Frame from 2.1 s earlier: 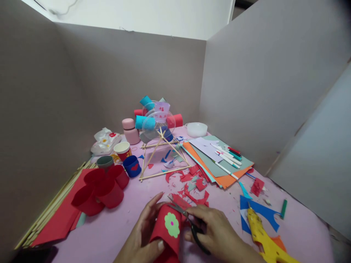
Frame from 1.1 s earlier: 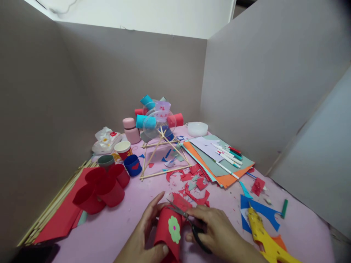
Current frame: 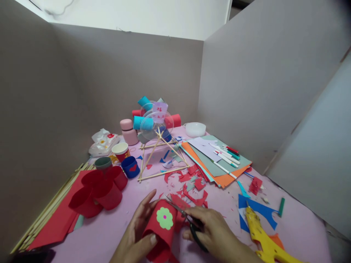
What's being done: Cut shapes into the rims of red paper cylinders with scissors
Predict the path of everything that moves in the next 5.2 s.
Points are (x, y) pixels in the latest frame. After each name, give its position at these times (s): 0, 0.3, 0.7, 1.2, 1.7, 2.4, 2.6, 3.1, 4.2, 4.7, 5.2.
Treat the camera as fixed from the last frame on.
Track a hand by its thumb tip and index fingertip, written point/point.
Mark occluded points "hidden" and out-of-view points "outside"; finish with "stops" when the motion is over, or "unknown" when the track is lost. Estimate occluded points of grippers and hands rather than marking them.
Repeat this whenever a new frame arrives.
red paper cylinder with green flower: (161, 228) (161, 228) (164, 231) (164, 231) (156, 220) (162, 224) (162, 223) (162, 223) (164, 224) (173, 220) (166, 225)
black-handled scissors: (188, 218) (192, 216) (188, 220) (188, 218) (189, 216) (190, 213) (189, 215) (190, 212) (193, 209) (196, 215) (188, 216)
left hand: (154, 230)/(154, 193) (154, 229)/(154, 193) (158, 238)/(157, 195) (159, 238)/(158, 194) (149, 221)/(148, 190) (156, 229)/(153, 192) (158, 227)/(154, 191) (158, 228)/(153, 192) (159, 228)/(155, 192) (166, 242)/(157, 195) (165, 235)/(162, 197)
right hand: (182, 237)/(183, 226) (184, 231)/(188, 229) (184, 239)/(179, 218) (182, 234)/(184, 230) (184, 236)/(179, 215) (183, 226)/(182, 219) (181, 230)/(178, 210) (183, 228)/(181, 217) (184, 224)/(183, 210) (180, 248)/(183, 200) (189, 235)/(183, 218)

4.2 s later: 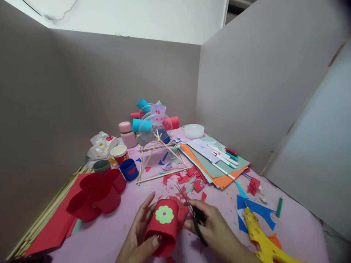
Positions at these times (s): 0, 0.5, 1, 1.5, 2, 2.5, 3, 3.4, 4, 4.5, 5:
red paper cylinder with green flower: (162, 226) (172, 222) (165, 228) (164, 230) (164, 230) (165, 231) (164, 231) (167, 234) (165, 234) (173, 238) (169, 226)
black-handled scissors: (192, 211) (195, 217) (187, 218) (186, 218) (190, 216) (190, 216) (189, 217) (189, 218) (188, 218) (188, 229) (196, 213)
left hand: (158, 230)/(154, 194) (165, 245)/(156, 197) (163, 238)/(161, 200) (162, 236)/(162, 200) (163, 237)/(159, 199) (162, 237)/(159, 198) (161, 235)/(158, 197) (165, 241)/(160, 198) (164, 240)/(158, 198) (176, 247)/(166, 205) (162, 237)/(159, 198)
right hand: (183, 226)/(182, 212) (179, 250)/(182, 202) (188, 237)/(182, 220) (187, 237)/(181, 220) (185, 235)/(180, 214) (185, 235)/(182, 220) (185, 234)/(183, 224) (191, 231)/(182, 220) (193, 231)/(183, 223) outside/(174, 209) (185, 225)/(183, 202)

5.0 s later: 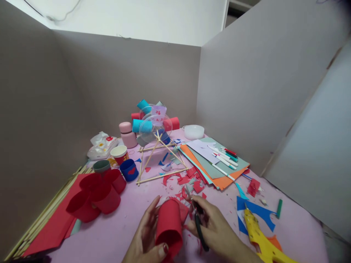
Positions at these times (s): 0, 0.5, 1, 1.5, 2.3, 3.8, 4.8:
red paper cylinder with green flower: (169, 227) (166, 231) (164, 232) (165, 233) (165, 235) (172, 231) (160, 232)
black-handled scissors: (196, 214) (187, 219) (188, 220) (191, 214) (190, 220) (196, 216) (188, 222)
left hand: (162, 238)/(159, 199) (160, 241)/(160, 200) (158, 240)/(158, 199) (158, 240)/(158, 198) (159, 243)/(158, 200) (170, 252)/(159, 200) (156, 244)/(161, 201)
right hand: (185, 226)/(183, 203) (190, 240)/(178, 219) (185, 238)/(184, 226) (185, 232)/(182, 218) (185, 236)/(190, 234) (185, 256)/(182, 208) (188, 243)/(188, 236)

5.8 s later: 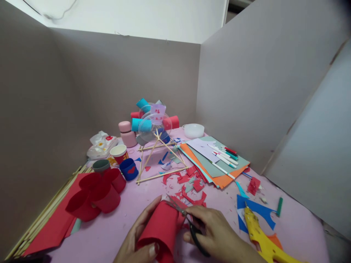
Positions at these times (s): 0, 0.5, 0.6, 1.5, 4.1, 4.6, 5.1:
red paper cylinder with green flower: (160, 231) (160, 231) (160, 231) hidden (176, 251) (180, 257) (153, 230)
black-handled scissors: (188, 219) (189, 218) (189, 218) (192, 221) (198, 212) (196, 218) (183, 227)
right hand: (187, 240)/(183, 225) (185, 231)/(189, 233) (185, 233)/(188, 232) (192, 241)/(174, 220) (183, 231)/(186, 216) (181, 232)/(185, 218) (178, 256)/(176, 234)

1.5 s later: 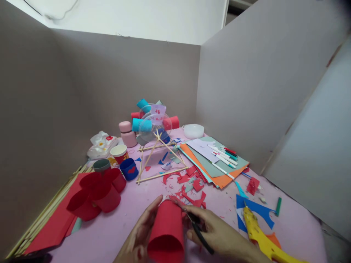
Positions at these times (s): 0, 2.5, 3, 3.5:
red paper cylinder with green flower: hidden (176, 249) (180, 255) (153, 229)
black-handled scissors: (192, 220) (198, 211) (196, 217) (183, 226)
right hand: (192, 240)/(174, 219) (182, 229)/(186, 215) (181, 231)/(185, 217) (178, 254)/(176, 233)

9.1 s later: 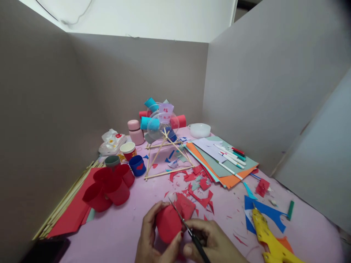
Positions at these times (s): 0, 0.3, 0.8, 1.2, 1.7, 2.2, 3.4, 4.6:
red paper cylinder with green flower: hidden (168, 222) (166, 216) (159, 226) (155, 211) (169, 215) (183, 215) (188, 215)
black-handled scissors: (190, 232) (202, 213) (204, 201) (201, 209) (201, 198) (194, 222) (187, 231) (211, 208)
right hand: (180, 257)/(182, 251) (189, 221)/(188, 208) (211, 193)/(193, 207) (188, 219)/(189, 206) (207, 212)/(193, 192) (184, 230)/(182, 208) (201, 219)/(189, 215) (196, 215)/(199, 201)

